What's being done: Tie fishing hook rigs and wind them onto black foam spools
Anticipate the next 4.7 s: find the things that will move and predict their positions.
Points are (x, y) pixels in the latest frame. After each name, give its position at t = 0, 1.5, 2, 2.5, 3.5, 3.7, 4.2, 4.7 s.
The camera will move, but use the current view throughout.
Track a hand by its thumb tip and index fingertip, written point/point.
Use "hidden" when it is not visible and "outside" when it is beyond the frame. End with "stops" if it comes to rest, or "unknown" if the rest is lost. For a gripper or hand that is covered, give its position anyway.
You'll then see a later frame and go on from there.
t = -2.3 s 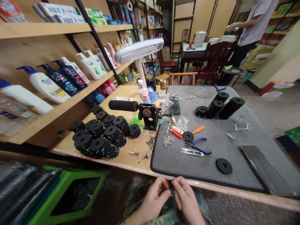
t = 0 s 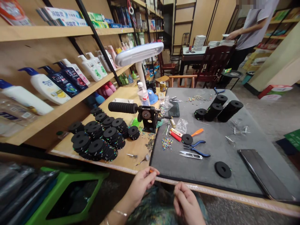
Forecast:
orange-tipped bunch of wire threaders: (152, 171) hidden (164, 163) stops
small grey tackle bundle with white stem: (133, 156) (133, 156) hidden hidden (164, 202) (164, 202) (164, 193) (161, 192)
thin fishing line rig: (175, 187) hidden hidden hidden (169, 192) (169, 192) (169, 192) (167, 198)
left hand: (158, 172)/(158, 174) (173, 165)/(173, 152) (132, 158)/(137, 156) (144, 169)/(145, 170) (169, 193)/(164, 195) (168, 193)/(163, 196) (172, 194)/(168, 194) (169, 191)/(165, 193)

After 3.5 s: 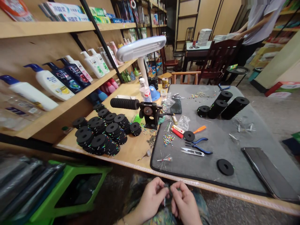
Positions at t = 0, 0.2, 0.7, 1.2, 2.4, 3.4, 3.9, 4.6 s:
small grey tackle bundle with white stem: (165, 196) (165, 196) (165, 188) (162, 187) (165, 189) (165, 186) (162, 180) (161, 185)
left hand: (170, 188)/(165, 190) (169, 188)/(164, 191) (173, 189)/(169, 190) (170, 187)/(166, 188) (169, 189)/(168, 191) (168, 190)/(169, 191) (168, 183)/(167, 183) (167, 181)/(164, 185)
right hand: (171, 185)/(171, 192) (171, 185)/(170, 192) (171, 184)/(171, 191) (169, 188)/(170, 198) (171, 185)/(171, 191) (174, 181)/(174, 187) (170, 188)/(174, 195) (173, 193)/(177, 198)

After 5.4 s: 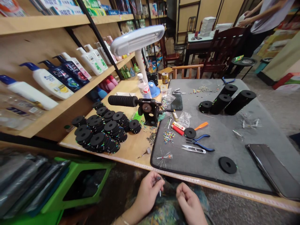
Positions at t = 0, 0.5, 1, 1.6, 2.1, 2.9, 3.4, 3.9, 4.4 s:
small grey tackle bundle with white stem: (159, 184) (163, 191) (163, 189) (163, 185) (163, 185) (164, 187) stops
thin fishing line rig: (176, 193) (171, 187) (172, 190) (170, 191) (171, 190) (174, 184) stops
left hand: (164, 178)/(161, 182) (168, 184)/(165, 186) (168, 184)/(166, 185) (168, 185)/(168, 186) (169, 186)/(169, 187) (171, 189)/(170, 188) (170, 192)/(171, 191) (171, 189)/(171, 191) (167, 192)/(169, 192)
right hand: (175, 193)/(178, 199) (171, 188)/(176, 195) (171, 188)/(174, 195) (169, 189)/(174, 198) (169, 187)/(174, 196) (176, 183)/(176, 187) (175, 183)/(177, 189) (173, 185)/(175, 189) (175, 184)/(177, 190)

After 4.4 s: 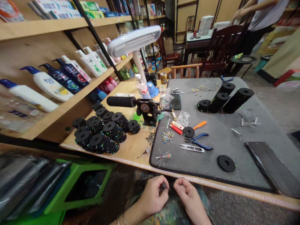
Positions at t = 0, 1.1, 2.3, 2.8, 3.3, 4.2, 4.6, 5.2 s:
small grey tackle bundle with white stem: (163, 188) (162, 189) (146, 186) (144, 183) (149, 182) (144, 169) hidden hidden
thin fishing line rig: (173, 184) (172, 185) (192, 180) (187, 177) (164, 174) (169, 178) (172, 177) (180, 178)
left hand: (166, 191)/(168, 191) (169, 190)/(170, 192) (157, 183)/(153, 189) (155, 178)/(151, 186) (158, 182)/(157, 188) (154, 166)/(155, 171) (178, 183)/(179, 186) (179, 185)/(180, 192)
right hand: (173, 183)/(176, 188) (172, 185)/(172, 190) (195, 183)/(196, 190) (193, 177)/(191, 182) (172, 191)/(168, 175) (170, 177)/(172, 185) (174, 177)/(173, 182) (185, 173)/(186, 178)

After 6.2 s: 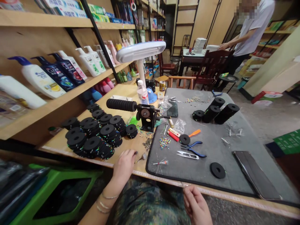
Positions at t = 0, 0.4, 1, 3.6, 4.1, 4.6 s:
left hand: (134, 155)/(137, 155) (136, 155)/(138, 149) (139, 171)/(143, 169) (147, 148)/(148, 150) (148, 147)/(149, 150) (153, 167)/(153, 166)

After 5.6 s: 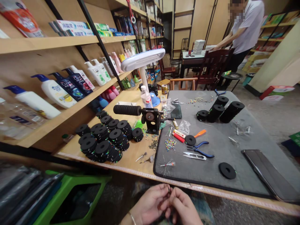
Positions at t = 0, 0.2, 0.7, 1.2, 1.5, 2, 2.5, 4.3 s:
thin fishing line rig: (171, 189) (171, 189) (170, 188) (170, 188) (169, 189) (169, 189) (184, 172) (181, 173)
left hand: (169, 187)/(171, 192) (169, 187)/(171, 193) (170, 187)/(171, 193) (170, 187)/(170, 194) (170, 188)/(170, 189) (160, 177)/(159, 180) (157, 174)/(158, 181) (139, 151)/(141, 152)
right hand: (167, 197)/(170, 201) (167, 197)/(170, 201) (167, 195)/(170, 200) (168, 190)/(169, 199) (169, 189)/(169, 196) (170, 188)/(172, 197) (187, 172)/(184, 174) (177, 179)/(176, 186)

